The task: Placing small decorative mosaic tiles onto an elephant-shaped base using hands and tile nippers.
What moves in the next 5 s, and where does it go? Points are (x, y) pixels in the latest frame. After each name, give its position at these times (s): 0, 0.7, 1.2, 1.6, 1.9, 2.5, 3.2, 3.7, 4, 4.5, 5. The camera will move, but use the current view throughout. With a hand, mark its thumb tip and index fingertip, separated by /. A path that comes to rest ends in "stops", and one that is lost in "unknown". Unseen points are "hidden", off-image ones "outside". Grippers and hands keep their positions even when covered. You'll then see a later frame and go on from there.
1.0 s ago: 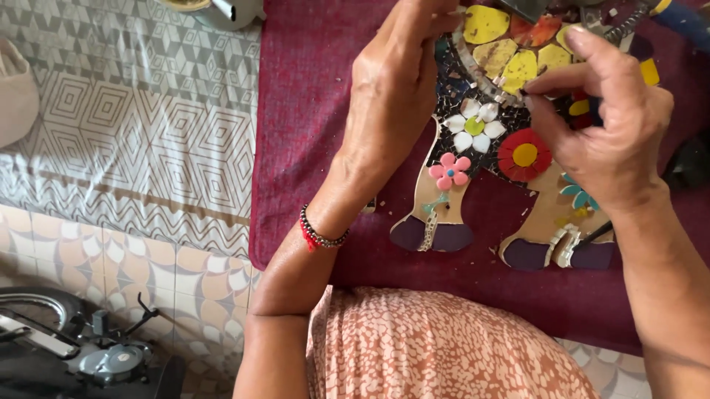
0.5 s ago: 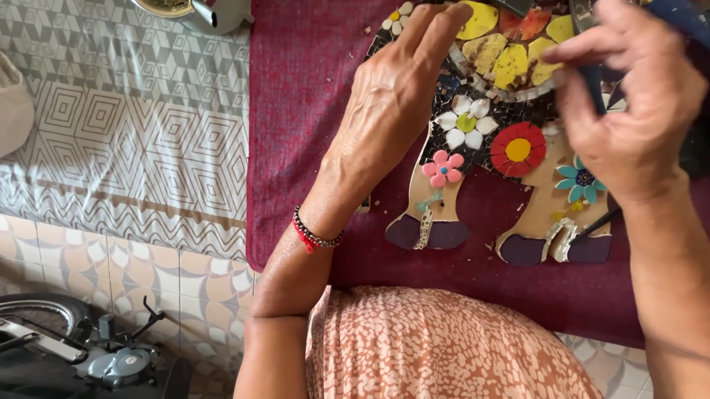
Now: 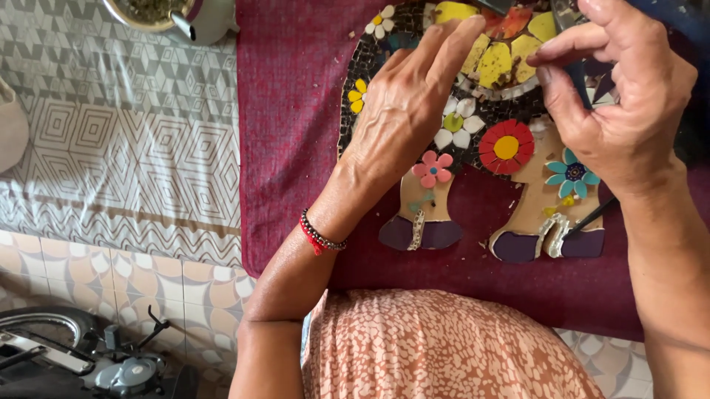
small dark mosaic tile: hidden hidden hidden (491, 84) (495, 83) (554, 60) (499, 88) (493, 75) (493, 78) (507, 93) (551, 116)
left hand: (414, 79)/(476, 18) (433, 69)/(482, 26) (457, 72)/(477, 25) (433, 59)/(456, 28) (430, 61)/(471, 15) (459, 74)/(469, 38) (494, 90)/(471, 28) (485, 77)/(462, 23) (487, 78)/(463, 24) (502, 95)/(485, 40) (447, 64)/(443, 38)
right hand: (540, 53)/(582, 0) (581, 37)/(600, 15) (526, 66)/(561, 33) (496, 77)/(518, 28) (506, 74)/(520, 25) (559, 41)/(575, 45) (503, 85)/(579, 20) (510, 66)/(539, 19) (486, 82)/(544, 29) (512, 78)/(558, 41) (552, 108)/(623, 59)

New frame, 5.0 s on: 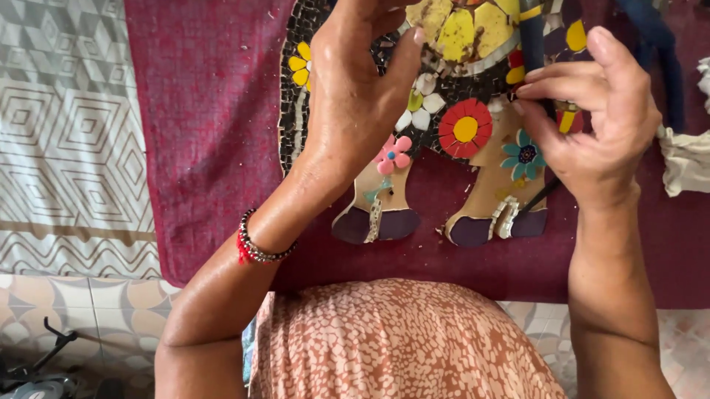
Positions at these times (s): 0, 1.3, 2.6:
left hand: (411, 30)/outside (409, 32)/(414, 13) (391, 39)/(419, 18)
right hand: (510, 88)/(594, 37) (505, 83)/(542, 53) (509, 88)/(531, 61)

